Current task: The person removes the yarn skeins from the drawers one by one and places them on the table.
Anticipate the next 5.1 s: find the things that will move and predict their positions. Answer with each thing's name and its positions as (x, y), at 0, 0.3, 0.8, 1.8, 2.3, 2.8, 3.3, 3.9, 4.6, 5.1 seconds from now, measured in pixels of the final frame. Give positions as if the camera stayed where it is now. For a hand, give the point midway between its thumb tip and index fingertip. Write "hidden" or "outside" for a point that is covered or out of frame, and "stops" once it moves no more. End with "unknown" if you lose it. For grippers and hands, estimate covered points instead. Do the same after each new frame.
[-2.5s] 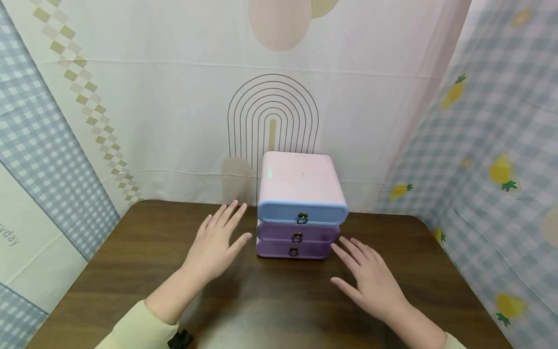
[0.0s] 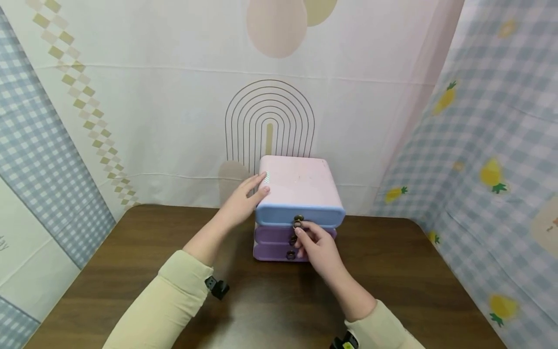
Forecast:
blue drawer with ring pull: (300, 215) (300, 215) (300, 216) (302, 235) (302, 244) stops
pair of neon green yarn skeins: hidden hidden hidden (306, 220) (308, 229) (309, 234) stops
single neon green yarn skein: hidden hidden hidden (280, 215) (280, 224) (281, 229) (281, 237) stops
right hand: (297, 227) (298, 227) (300, 228) (301, 252) (301, 263) (303, 267) (307, 270) (320, 266) (334, 236) (323, 233)

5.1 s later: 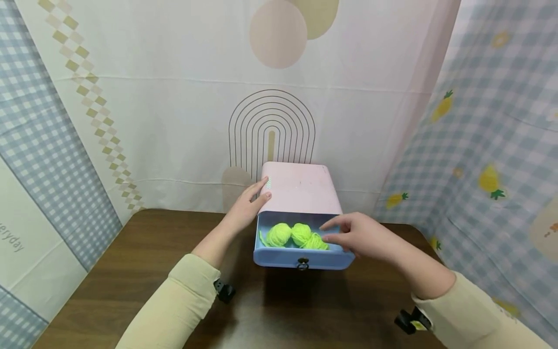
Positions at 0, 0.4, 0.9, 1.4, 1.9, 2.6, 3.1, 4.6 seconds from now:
pair of neon green yarn skeins: (309, 238) (309, 238) (307, 239) (307, 240) (312, 234) (325, 215) (360, 210) (366, 263)
right hand: (322, 236) (312, 238) (313, 245) (320, 250) (324, 241) (328, 222) (360, 219) (370, 267)

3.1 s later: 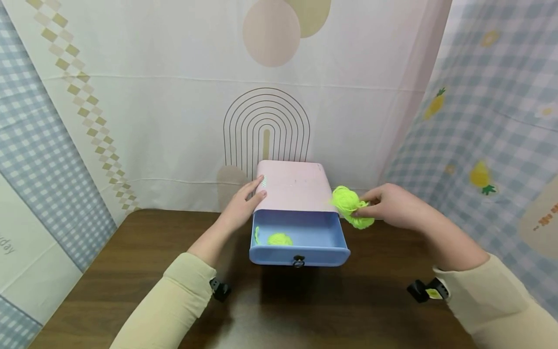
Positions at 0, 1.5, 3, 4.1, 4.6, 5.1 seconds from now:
pair of neon green yarn skeins: (353, 207) (361, 258) stops
right hand: (354, 216) (365, 264) (365, 244) (341, 216) (312, 223) (288, 232)

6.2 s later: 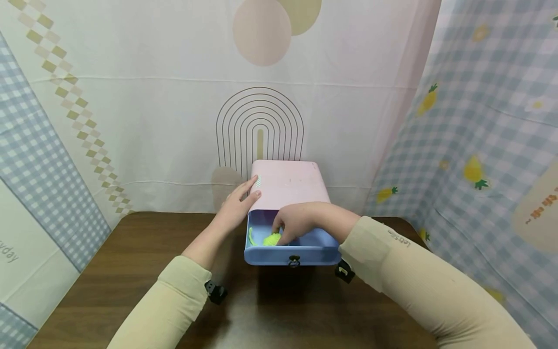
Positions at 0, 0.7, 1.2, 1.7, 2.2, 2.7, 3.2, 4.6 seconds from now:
single neon green yarn skein: (273, 240) (276, 238) (277, 237) (280, 230) (296, 214) (332, 206) (367, 207) (400, 259)
right hand: (276, 240) (279, 239) (278, 239) (280, 233) (297, 218) (332, 209) (366, 210) (400, 261)

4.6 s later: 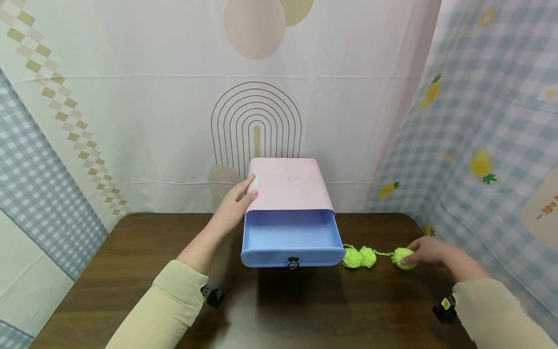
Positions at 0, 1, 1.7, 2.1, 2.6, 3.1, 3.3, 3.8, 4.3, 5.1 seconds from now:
single neon green yarn skein: (404, 258) (389, 259) (383, 258) stops
right hand: (403, 260) (387, 260) (384, 254) (385, 251) (387, 249) (376, 255) (370, 257) (357, 266) (347, 276) (314, 276)

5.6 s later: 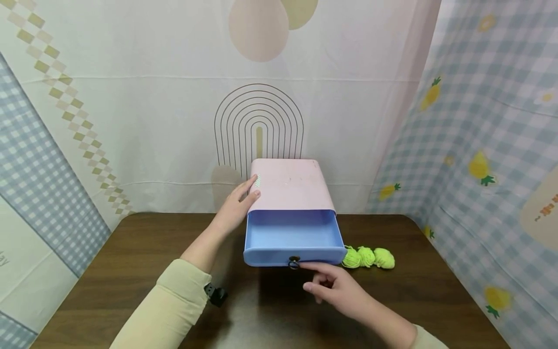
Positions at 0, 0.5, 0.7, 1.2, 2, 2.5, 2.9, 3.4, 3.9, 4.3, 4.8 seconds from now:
blue drawer with ring pull: (295, 248) (295, 248) (294, 248) (294, 247) (293, 234) (292, 220) (291, 216) stops
right hand: (303, 275) (292, 272) (292, 271) (292, 268) (291, 252) (290, 234) (290, 230) (292, 236) (299, 245) (295, 248) (288, 248)

